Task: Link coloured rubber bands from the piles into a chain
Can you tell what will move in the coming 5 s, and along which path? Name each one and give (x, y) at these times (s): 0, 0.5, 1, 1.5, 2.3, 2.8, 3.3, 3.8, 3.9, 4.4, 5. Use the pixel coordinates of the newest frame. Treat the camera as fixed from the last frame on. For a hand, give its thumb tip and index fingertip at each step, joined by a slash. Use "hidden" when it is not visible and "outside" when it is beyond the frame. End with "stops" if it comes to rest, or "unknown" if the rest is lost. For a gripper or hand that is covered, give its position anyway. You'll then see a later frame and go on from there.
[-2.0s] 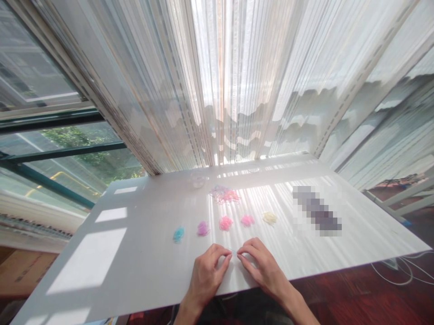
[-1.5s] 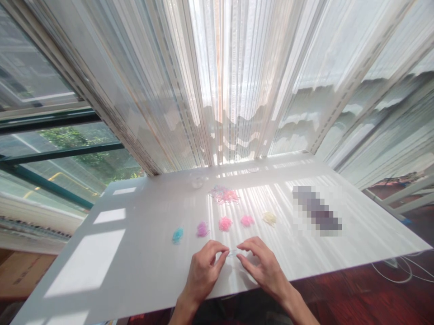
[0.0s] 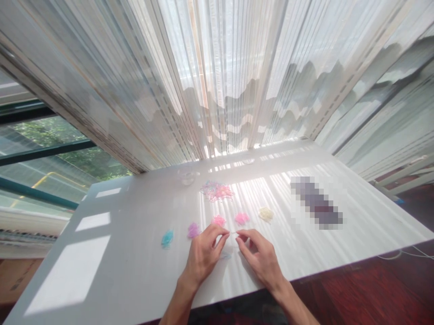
small strand of coloured rubber bands: (233, 240) (227, 250) (227, 247) (223, 254) (225, 253) (225, 257) (224, 258) (225, 257) (226, 259) (225, 260) (224, 262)
left hand: (226, 235)/(229, 236) (226, 239)/(229, 238) (224, 241)/(227, 237) (202, 243)/(207, 242) (188, 245)/(193, 241) (218, 259)/(221, 259) (214, 260)/(217, 260) (217, 260)/(220, 260) (218, 261)/(220, 256) (219, 263)/(222, 261) (218, 264)/(221, 264)
right hand: (239, 238)/(236, 235) (249, 225)/(247, 228) (247, 228)/(244, 229) (230, 245)/(224, 246) (233, 244)/(230, 247) (232, 257)/(231, 261) (236, 254)/(234, 256) (236, 257)/(232, 258) (235, 258)/(231, 259) (236, 263)/(230, 266) (236, 263)/(229, 266)

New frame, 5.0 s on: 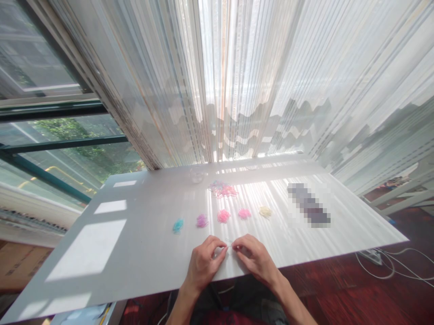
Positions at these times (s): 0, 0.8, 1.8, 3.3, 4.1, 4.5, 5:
left hand: (224, 248)/(226, 249) (226, 250)/(227, 249) (224, 250)/(226, 251) (222, 246)/(223, 248) (223, 245)/(224, 247) (224, 245)/(225, 247) (172, 228)/(172, 229)
right hand: (240, 249)/(234, 251) (237, 247)/(234, 251) (234, 249)/(232, 252) (231, 244)/(231, 247) (231, 244)/(231, 246) (231, 244)/(231, 246) (234, 238)/(234, 243)

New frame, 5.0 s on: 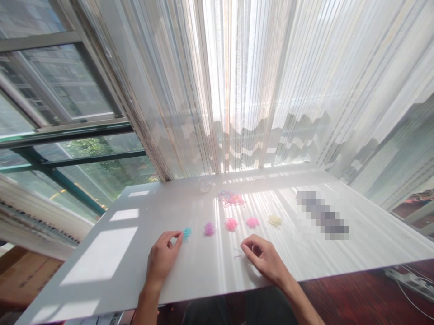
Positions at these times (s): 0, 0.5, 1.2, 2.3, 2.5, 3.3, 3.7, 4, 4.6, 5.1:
left hand: (181, 234)/(180, 236) (179, 233)/(179, 233) (231, 246)/(233, 250) (233, 252)/(234, 253) stops
right hand: (242, 245)/(243, 253) (244, 244)/(243, 250) (243, 248)/(241, 251) (242, 250)/(239, 252) stops

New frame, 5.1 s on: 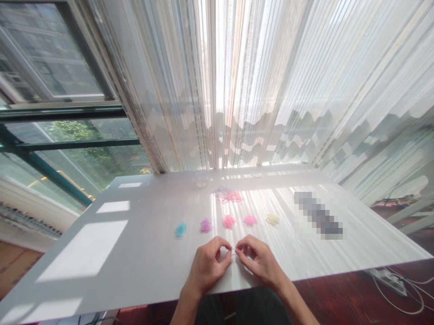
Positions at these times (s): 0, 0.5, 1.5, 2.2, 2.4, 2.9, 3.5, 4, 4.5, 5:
left hand: (228, 253)/(230, 252) (219, 245)/(221, 246) (177, 237)/(179, 235) (227, 246)/(229, 248) (228, 246)/(231, 247) (230, 248)/(233, 249) (233, 252)/(236, 251) (232, 254)/(234, 256) stops

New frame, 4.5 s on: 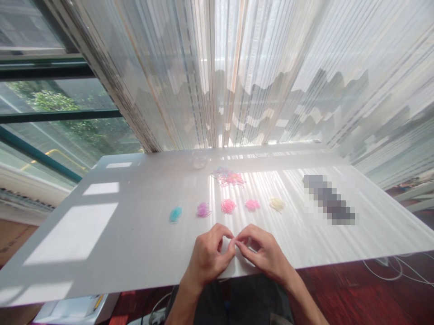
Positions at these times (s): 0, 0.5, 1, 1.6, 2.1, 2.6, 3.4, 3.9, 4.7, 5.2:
small strand of coloured rubber bands: (235, 239) (237, 240) (237, 239) (237, 239) (235, 231) (233, 231) (235, 232) (236, 233) (231, 237) (208, 220)
left hand: (232, 240)/(233, 241) (231, 240)/(231, 241) (231, 239)/(232, 241) (232, 239)/(235, 241) (231, 237)/(235, 228) (228, 236)/(231, 232) (230, 235)/(233, 232) (231, 235)/(234, 233) (227, 238)/(230, 235) (206, 222)/(209, 221)
right hand: (238, 241)/(237, 244) (241, 240)/(242, 245) (244, 238)/(244, 243) (262, 206)/(261, 209) (239, 233)/(237, 238) (237, 233)/(235, 233) (261, 209)/(261, 211) (263, 208)/(262, 211) (238, 238)/(236, 241) (240, 236)/(238, 235)

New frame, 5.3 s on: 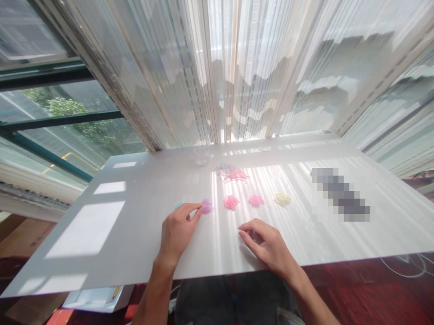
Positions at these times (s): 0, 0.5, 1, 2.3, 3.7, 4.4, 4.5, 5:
left hand: (201, 208)/(203, 208) (205, 204)/(208, 196) (217, 220)/(214, 198) (229, 183)/(225, 162) (241, 176)/(242, 165) (237, 173)/(233, 173) (236, 172)/(232, 173) (231, 168)/(231, 167)
right hand: (243, 231)/(241, 235) (243, 231)/(240, 237) (243, 232)/(240, 237) (240, 183)/(238, 164) (247, 152)/(246, 154) stops

